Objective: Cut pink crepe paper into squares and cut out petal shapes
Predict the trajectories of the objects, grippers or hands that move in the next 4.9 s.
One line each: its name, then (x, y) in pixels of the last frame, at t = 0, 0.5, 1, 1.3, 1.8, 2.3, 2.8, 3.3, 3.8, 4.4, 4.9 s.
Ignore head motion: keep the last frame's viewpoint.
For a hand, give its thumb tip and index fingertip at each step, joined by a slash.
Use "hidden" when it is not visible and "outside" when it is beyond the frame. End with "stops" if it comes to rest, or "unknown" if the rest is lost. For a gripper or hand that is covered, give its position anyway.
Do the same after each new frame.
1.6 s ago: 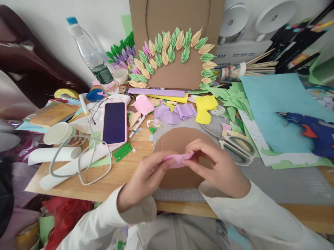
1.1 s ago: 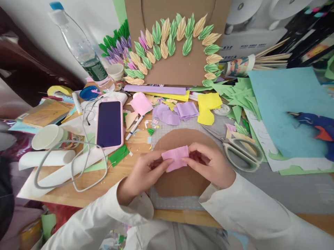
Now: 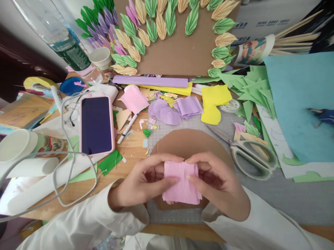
stack of pink crepe paper squares: (181, 182) (180, 181) (175, 166) (185, 167) (184, 169) (180, 180) (182, 176) (176, 166) (182, 182) (181, 185) (182, 190)
left hand: (176, 182)/(186, 161) (173, 177)/(183, 160) (172, 173)/(180, 155) (170, 171)/(187, 168) (168, 170)/(187, 168) (174, 173)/(181, 173) (168, 177)/(190, 180) (166, 161)/(170, 158) (180, 175)/(180, 165) (179, 179)/(185, 168) (181, 185)/(189, 172)
right hand: (190, 178)/(188, 169) (191, 177)/(191, 159) (186, 168)/(187, 170) (186, 167)/(185, 166) (192, 169)/(190, 172) (196, 165)/(196, 174) (203, 174)/(198, 181) (227, 158)/(236, 161) (193, 175)/(199, 178) (189, 172)/(197, 179) (190, 173)/(197, 182)

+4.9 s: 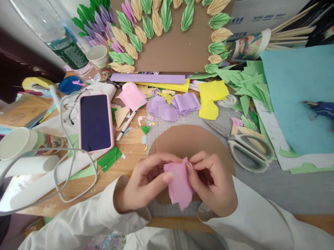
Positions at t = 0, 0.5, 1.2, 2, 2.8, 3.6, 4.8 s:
stack of pink crepe paper squares: (180, 182) (179, 164) (182, 163) (178, 165) (178, 164) (177, 170) (190, 168)
left hand: (178, 177)/(186, 164) (169, 168)/(182, 154) (170, 168)/(185, 161) (172, 166)/(173, 151) (170, 163)/(179, 157) (174, 178)/(177, 146) (196, 206)/(196, 155)
right hand: (188, 166)/(195, 174) (187, 165)/(186, 167) (185, 163)/(182, 162) (188, 162)/(189, 163) (187, 163)/(185, 165) (184, 171)/(180, 170) unknown

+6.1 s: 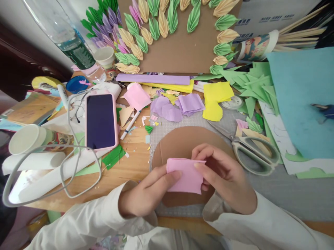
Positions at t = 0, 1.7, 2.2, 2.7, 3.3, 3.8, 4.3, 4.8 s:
stack of pink crepe paper squares: (185, 176) (183, 168) (181, 170) (181, 173) (184, 164) (186, 161) (187, 166) (183, 168)
left hand: (179, 172)/(189, 178) (184, 167)/(200, 167) (190, 177)/(194, 187) (181, 171)/(190, 175) (180, 168)/(182, 173) (181, 166)/(192, 158) (183, 172)/(194, 158) (183, 173)/(191, 158)
right hand: (196, 162)/(199, 168) (206, 171)/(198, 178) (200, 179)/(191, 186) (198, 184)/(193, 192) (197, 165)/(195, 165) (193, 163)/(189, 161) (197, 170)/(198, 166) (204, 169)/(198, 171)

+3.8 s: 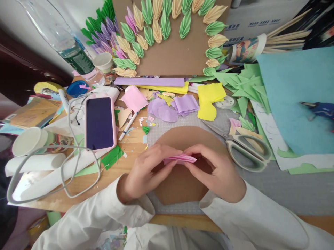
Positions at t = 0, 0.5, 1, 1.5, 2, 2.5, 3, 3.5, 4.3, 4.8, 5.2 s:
stack of pink crepe paper squares: (180, 159) (180, 164) (177, 166) (178, 164) (178, 166) (179, 172) (180, 171) (179, 172) (180, 173) (177, 163) (180, 172)
left hand: (175, 164)/(185, 156) (177, 169)/(186, 155) (178, 171)/(184, 155) (182, 167)/(184, 156) (178, 160)/(175, 157) (176, 162)/(182, 154) (182, 169)/(185, 155) (179, 167)/(184, 157) (180, 168)/(183, 158) (178, 162)/(178, 149) (181, 172)/(184, 155)
right hand: (187, 161)/(183, 159) (191, 167)/(190, 162) (197, 166)/(191, 167) (189, 168)/(188, 161) (188, 161)/(193, 164) (187, 165)/(183, 159) (184, 163)/(186, 158) (184, 166)/(187, 166) (188, 160)/(188, 163) (220, 144)/(219, 144) (187, 166)/(189, 170)

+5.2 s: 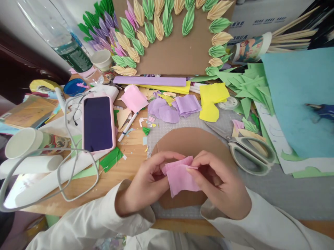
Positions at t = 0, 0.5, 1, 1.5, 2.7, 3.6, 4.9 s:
stack of pink crepe paper squares: (182, 176) (181, 175) (182, 166) (183, 172) (179, 175) (179, 174) (188, 172)
left hand: (183, 176)/(187, 159) (178, 174)/(188, 159) (173, 171)/(181, 155) (174, 160)/(185, 162) (181, 177)/(175, 169) (179, 173)/(177, 171) (188, 189)/(196, 202)
right hand: (190, 170)/(192, 174) (191, 168)/(191, 173) (191, 165)/(191, 168) (187, 170)/(186, 175) (186, 169)/(189, 167) (186, 164)/(189, 164) (195, 189)/(186, 193)

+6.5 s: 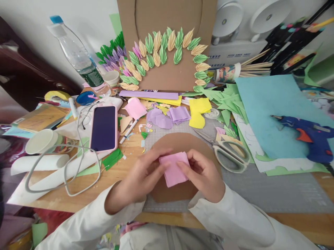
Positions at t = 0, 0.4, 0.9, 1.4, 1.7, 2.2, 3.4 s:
stack of pink crepe paper squares: (175, 169) (174, 167) (168, 161) (166, 161) stops
white marker pen: (129, 131) (129, 131) (129, 131) (129, 131) (129, 131) (129, 131) (168, 159)
left hand: (171, 165)/(174, 150) (174, 180)/(178, 153) (172, 195)/(174, 167) (173, 206)/(175, 172) (163, 200)/(170, 172) (154, 176)/(161, 161) (156, 185)/(162, 180)
right hand: (178, 162)/(187, 169) (176, 160)/(181, 166) (172, 157)/(175, 163) (176, 173)/(166, 169) (173, 176)/(167, 170) (170, 168)/(166, 170) (172, 167)/(167, 170)

